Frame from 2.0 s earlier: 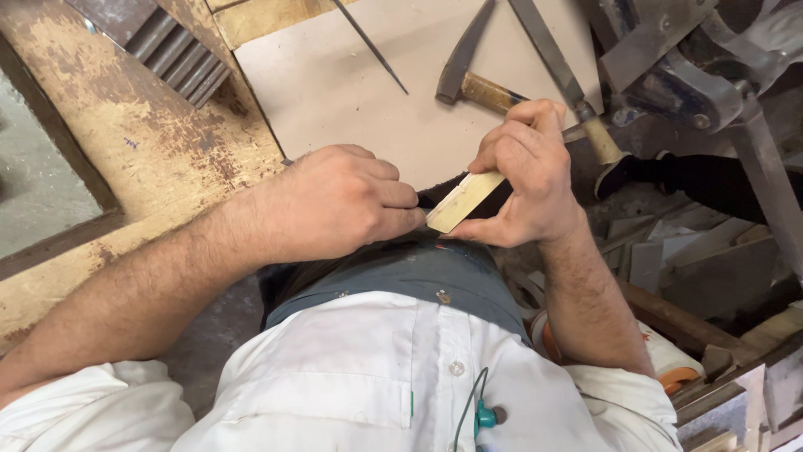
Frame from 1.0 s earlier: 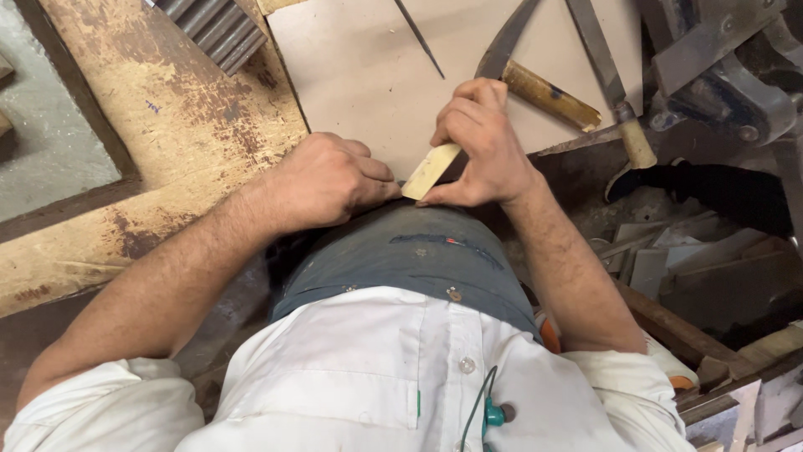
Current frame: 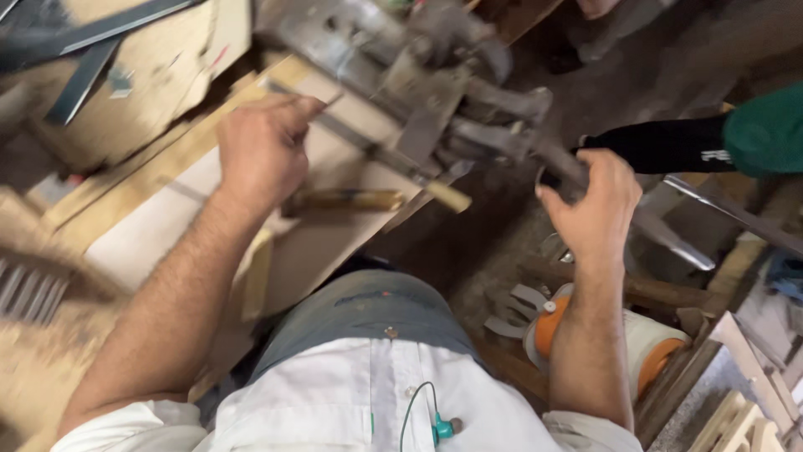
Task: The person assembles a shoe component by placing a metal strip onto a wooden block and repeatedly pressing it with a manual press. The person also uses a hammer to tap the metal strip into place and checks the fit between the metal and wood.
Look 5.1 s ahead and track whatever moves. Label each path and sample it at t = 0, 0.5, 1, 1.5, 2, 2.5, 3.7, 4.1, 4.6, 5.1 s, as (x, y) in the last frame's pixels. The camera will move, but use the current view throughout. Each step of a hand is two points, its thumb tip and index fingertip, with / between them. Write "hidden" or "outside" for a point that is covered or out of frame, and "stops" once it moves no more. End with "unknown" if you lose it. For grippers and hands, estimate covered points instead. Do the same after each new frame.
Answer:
pale wooden block: (257, 274) hidden hidden hidden hidden hidden (195, 266) (203, 260) (226, 245) (261, 222)
bent dark metal strip: (324, 105) (357, 29) (350, 42) (349, 46) (348, 37) (376, 24) (198, 231) (214, 209) (223, 201) (193, 164)
long steel press lever: (615, 201) (661, 209) (649, 229) (672, 242) (636, 221) (637, 209) (584, 163) stops
left hand: (293, 131)/(320, 109) (331, 56)/(352, 33) (339, 62)/(353, 38) (325, 64)/(346, 36) (322, 60)/(346, 33) (345, 60)/(378, 29) (226, 271)/(192, 246) (220, 250)/(205, 220) (206, 230)/(217, 223) (193, 213)/(190, 202)
right hand: (540, 191)/(578, 159) (634, 227)/(643, 217) (587, 230)/(610, 232) (609, 242)/(612, 235) (598, 231)/(602, 226) (571, 203)/(599, 189) (276, 256)/(247, 241) (285, 267)/(264, 243) (295, 262)/(277, 232) (311, 247)/(297, 214)

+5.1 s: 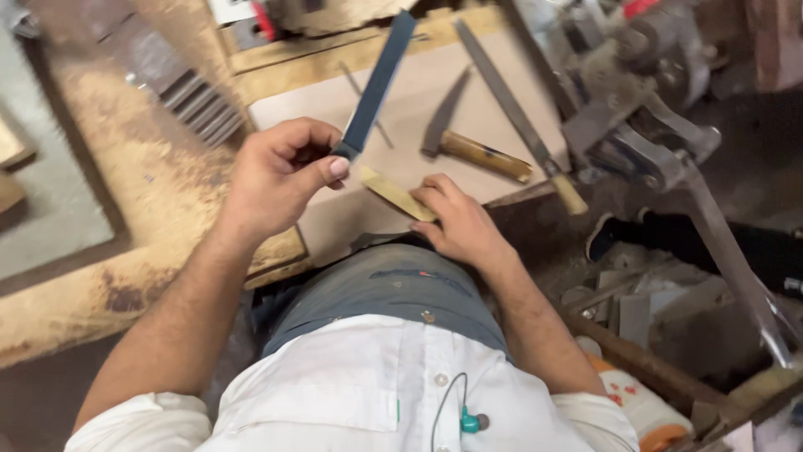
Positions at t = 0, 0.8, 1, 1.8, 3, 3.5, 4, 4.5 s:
pale wooden block: (398, 196) (373, 201) (373, 201) (373, 201) (373, 201) (373, 201) (343, 217) (315, 224)
bent dark metal strip: (365, 116) (588, 1) (582, 11) (566, 25) (567, 21) (554, 68) (246, 206) (296, 203)
long steel press lever: (734, 264) (712, 316) (729, 323) (715, 330) (709, 330) (745, 304) (705, 282) (705, 282)
left hand: (344, 162)/(344, 149) (548, 22)/(563, 12) (540, 32)/(557, 21) (528, 33)/(558, 24) (528, 37)/(544, 31) (507, 97)/(510, 78) (232, 220)/(227, 200) (291, 248)/(280, 210)
right hand: (412, 231)/(414, 196) (663, 291)/(688, 297) (695, 339)/(714, 327) (664, 313)/(682, 305) (652, 305)/(669, 312) (651, 252)/(695, 247) (382, 244)/(384, 212) (349, 242)/(344, 206)

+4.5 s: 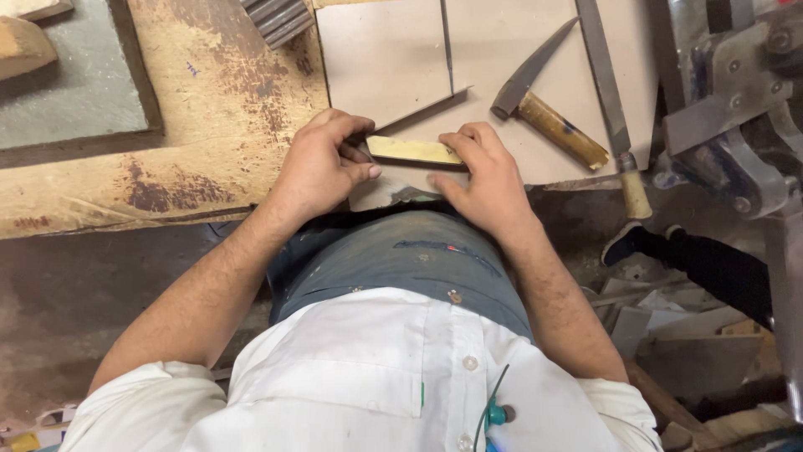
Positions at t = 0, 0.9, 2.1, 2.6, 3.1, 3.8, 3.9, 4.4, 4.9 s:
pale wooden block: (417, 151) (423, 159) (429, 151) (406, 134) stops
bent dark metal strip: (391, 126) (410, 124) (420, 120) (566, 75) outside outside outside outside outside
long steel press lever: (788, 314) (788, 314) (788, 314) (788, 314) (790, 329) (748, 355) (755, 358) (767, 367) (767, 365)
left hand: (375, 172)/(373, 129) (384, 155)/(391, 122) (387, 143)/(410, 133) (525, 117)/(555, 103) outside outside outside outside outside
right hand: (436, 180)/(443, 141) (453, 180)/(455, 153) (446, 164)/(440, 160) (627, 145)/(667, 128) (712, 258)/(764, 257) (688, 294)/(712, 315) (689, 298)/(712, 318) (703, 307)/(715, 319) (709, 318)/(727, 323)

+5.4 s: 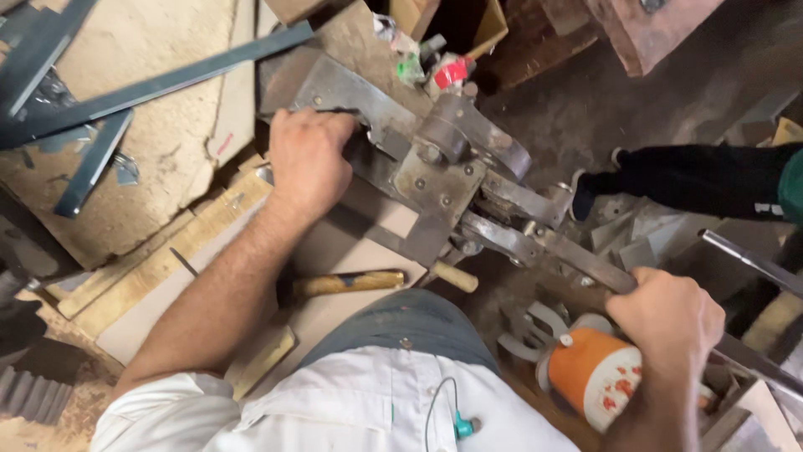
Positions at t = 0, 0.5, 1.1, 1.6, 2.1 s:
bent dark metal strip: (336, 112) (334, 125) (217, 357) (194, 364) (215, 356)
long steel press lever: (671, 311) (671, 300) (612, 278) stops
left hand: (335, 148)/(350, 132) (316, 157)/(341, 139) (208, 389)/(229, 383) (201, 382)/(162, 368) (209, 380)/(190, 362)
right hand: (609, 298)/(625, 281) (594, 280)/(619, 268) (426, 286)/(442, 279) (298, 348)/(298, 341) (236, 385)/(203, 367)

